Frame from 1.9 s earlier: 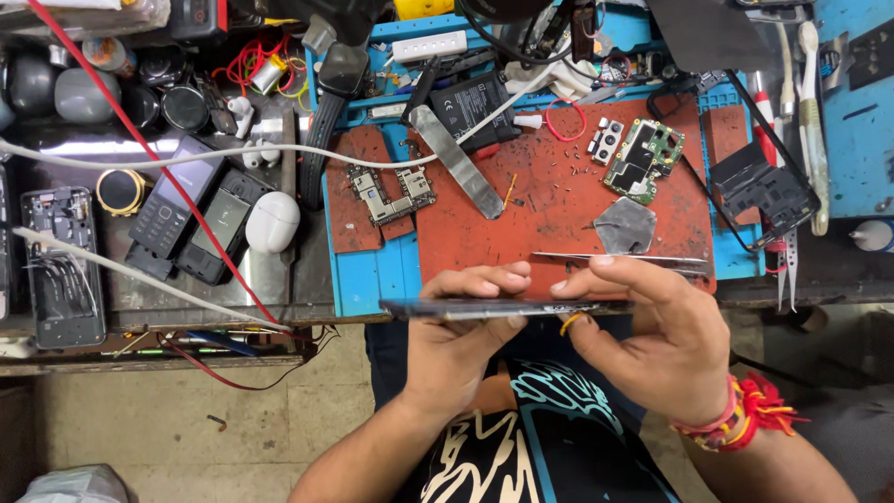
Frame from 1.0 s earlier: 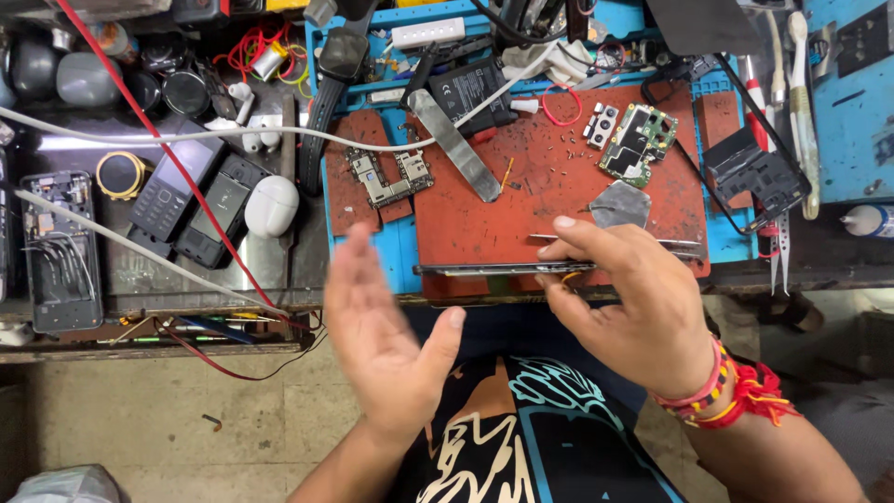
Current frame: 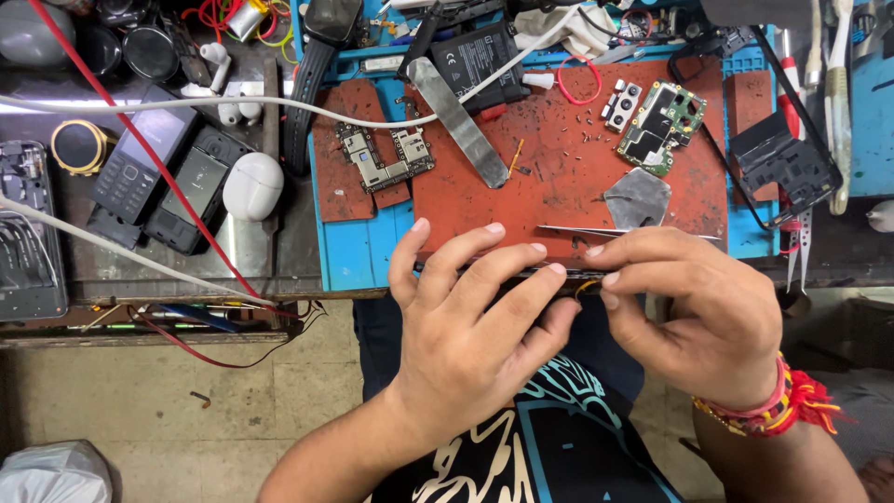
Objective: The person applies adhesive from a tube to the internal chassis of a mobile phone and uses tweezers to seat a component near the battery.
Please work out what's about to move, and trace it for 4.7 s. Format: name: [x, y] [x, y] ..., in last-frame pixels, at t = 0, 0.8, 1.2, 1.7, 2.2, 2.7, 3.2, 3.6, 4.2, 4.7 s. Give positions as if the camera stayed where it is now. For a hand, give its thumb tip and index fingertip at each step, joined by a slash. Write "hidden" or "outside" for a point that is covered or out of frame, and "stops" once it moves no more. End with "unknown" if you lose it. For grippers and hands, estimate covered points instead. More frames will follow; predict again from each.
pentagonal metal pry shim: [637, 200] [637, 200] [637, 200] [637, 200] [644, 201] [618, 201] stops
left hand: [569, 309]/[557, 277] [565, 303]/[557, 283] [563, 302]/[555, 283] [563, 301]/[556, 282] [565, 301]/[556, 281] [563, 302]/[558, 281] [564, 303]/[558, 278] [563, 305]/[559, 277] [551, 309]/[574, 280] [546, 305]/[562, 273]
right hand: [607, 286]/[620, 274] [605, 279]/[631, 264] [595, 290]/[600, 282] [693, 266]/[710, 236] [663, 250]/[674, 220] [720, 241]/[706, 212] [606, 303]/[603, 292] [604, 290]/[605, 279] [602, 286]/[599, 274] [604, 283]/[597, 270]

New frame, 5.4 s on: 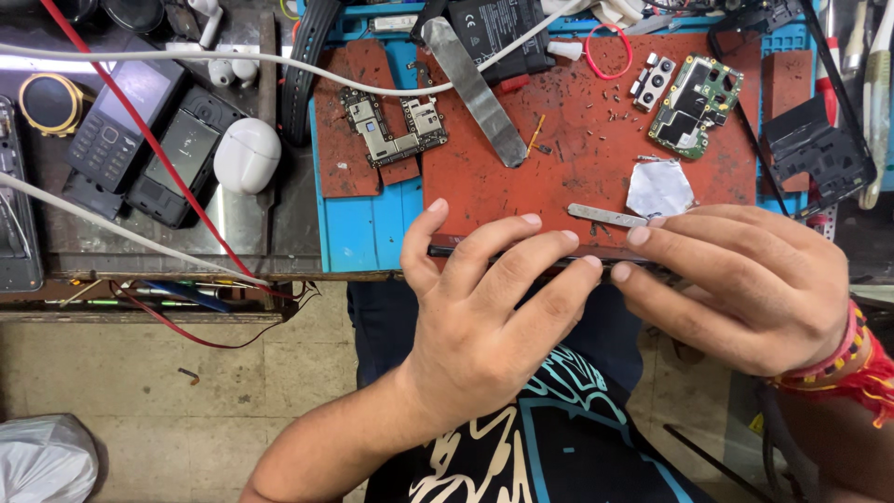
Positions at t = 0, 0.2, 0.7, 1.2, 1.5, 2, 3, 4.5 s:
steel tweezers: [643, 222] [643, 222] [643, 222] [643, 222] [643, 222] [643, 222] hidden [690, 385]
left hand: [571, 293]/[590, 268] [568, 292]/[589, 266] [565, 297]/[585, 264] [561, 299]/[584, 264] [556, 304]/[585, 268] [552, 310]/[578, 272] [555, 291]/[582, 261] [566, 297]/[583, 262]
right hand: [627, 282]/[620, 266] [622, 280]/[618, 265] [619, 285]/[620, 269] [624, 286]/[609, 271] [642, 285]/[606, 264] [727, 266]/[754, 234] unknown

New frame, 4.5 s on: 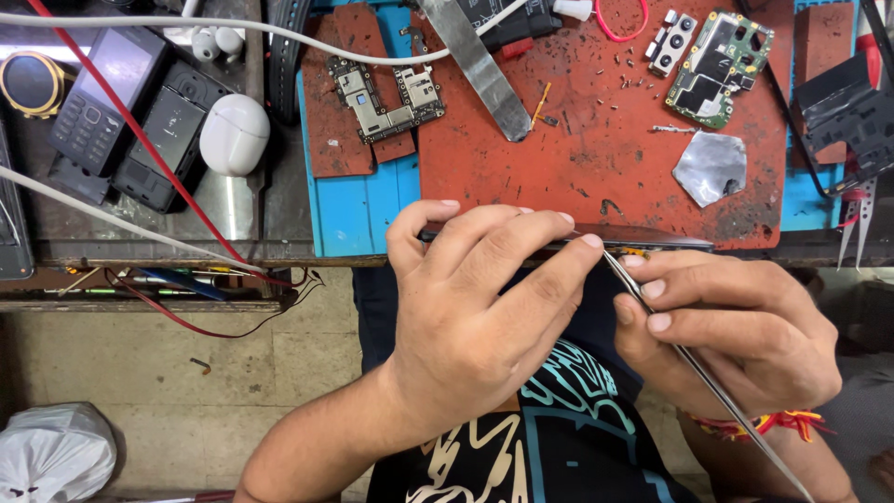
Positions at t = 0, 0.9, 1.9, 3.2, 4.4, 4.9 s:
steel tweezers: [710, 379] [722, 371] [726, 362] [731, 350] [718, 352] [714, 358]
right hand: [616, 297]/[670, 305] [617, 302]/[670, 300] [620, 290]/[672, 293] [631, 297]/[682, 289] [629, 327]/[661, 305] [623, 329]/[656, 319]

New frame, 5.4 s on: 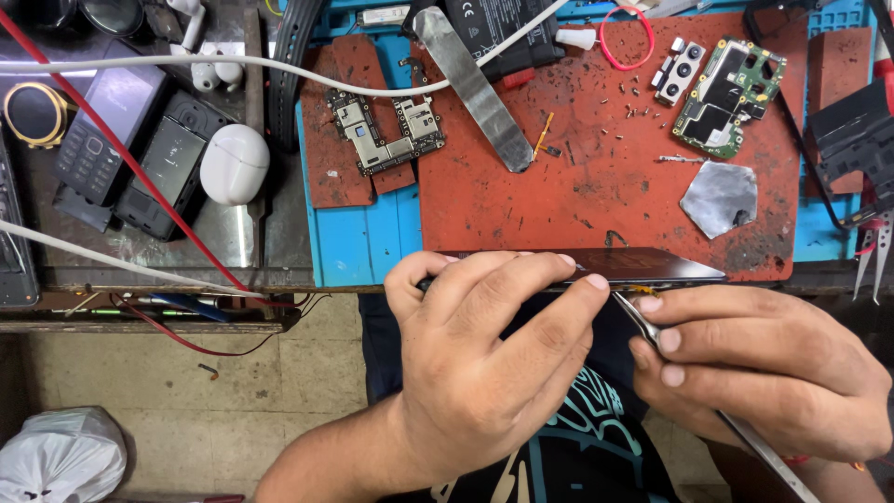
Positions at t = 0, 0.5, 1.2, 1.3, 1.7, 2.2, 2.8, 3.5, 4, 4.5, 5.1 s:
steel tweezers: [726, 418] [727, 413] [743, 427] [744, 429] [741, 424] [732, 410] [732, 407] [748, 397] stops
left hand: [580, 322]/[599, 281] [583, 318]/[593, 277] [593, 343]/[598, 308] [592, 346]/[598, 313] [594, 347]/[597, 304] [588, 338]/[598, 299] [591, 337]/[600, 299] [593, 333]/[600, 295] [591, 329]/[597, 292] [589, 325]/[597, 288] [582, 328]/[594, 291]
right hand: [626, 352]/[676, 365] [625, 359]/[671, 362] [636, 362]/[685, 376] [638, 361]/[682, 378] [634, 363]/[680, 375] [633, 358]/[680, 358] [635, 354]/[680, 353] [645, 342]/[703, 335] [644, 344]/[700, 334] stops

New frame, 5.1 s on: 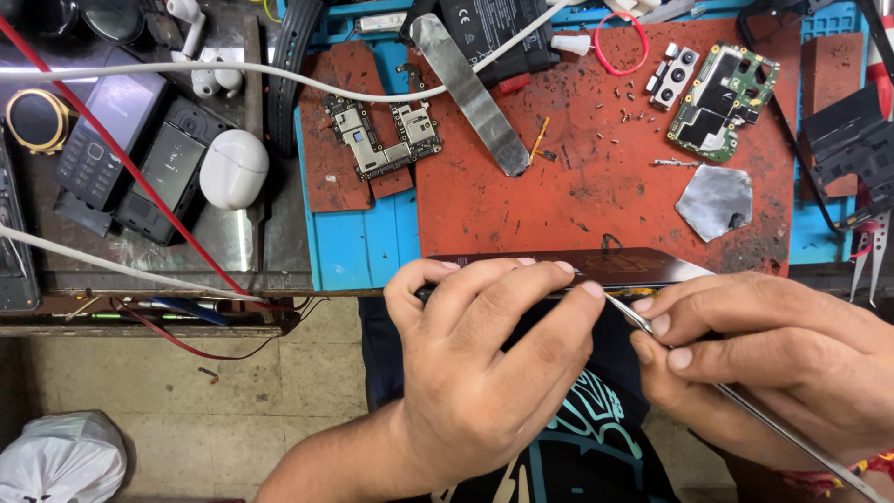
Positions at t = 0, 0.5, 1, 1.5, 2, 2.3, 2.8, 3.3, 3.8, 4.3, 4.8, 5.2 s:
steel tweezers: [742, 400] [751, 404] [709, 436] [673, 412] [748, 418] [801, 423] [757, 406] [753, 404] [752, 395] [754, 406] [739, 424] [750, 410]
left hand: [579, 332]/[592, 296] [569, 356]/[590, 303] [564, 358]/[585, 313] [571, 352]/[580, 314] [565, 352]/[584, 318] [567, 350]/[586, 315] [570, 347]/[588, 311] [571, 351]/[588, 312] [571, 326]/[591, 308] [571, 362]/[586, 303] stops
right hand: [636, 350]/[690, 341] [651, 348]/[708, 343] [656, 333]/[646, 326] [617, 330]/[617, 311] [725, 364]/[743, 334] [695, 386]/[757, 377] [650, 347]/[702, 331] [646, 347]/[704, 330] [646, 345]/[700, 326] [652, 354]/[709, 337] [693, 325]/[664, 312] [687, 316]/[658, 292]

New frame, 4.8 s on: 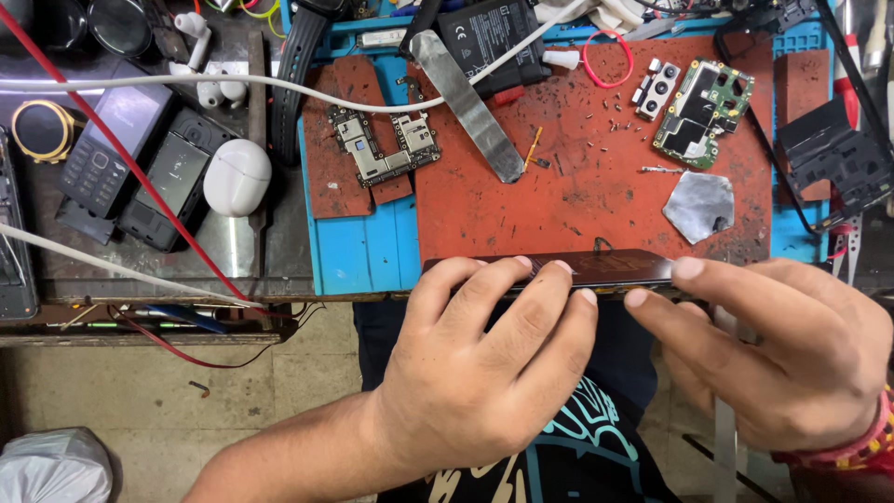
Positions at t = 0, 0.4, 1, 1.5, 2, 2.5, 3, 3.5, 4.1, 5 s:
steel tweezers: [725, 405] [735, 390] [760, 384] [741, 386] [731, 378] [716, 378] [708, 379] [718, 382] [720, 394] [807, 402]
left hand: [566, 352]/[582, 293] [565, 346]/[581, 290] [567, 339]/[581, 289] [571, 334]/[583, 288] [593, 308]/[584, 287] [610, 303]/[592, 283] [617, 288]/[593, 284] [620, 281]/[596, 281] [622, 284]/[607, 267] [623, 282]/[603, 270]
right hand: [680, 315]/[653, 302] [674, 307]/[647, 283] [693, 301]/[670, 276] [674, 304]/[659, 277] [661, 297]/[658, 267] [660, 301]/[658, 271] [666, 304]/[655, 274] [668, 306]/[653, 277] [683, 314]/[655, 286] [710, 348]/[754, 350]

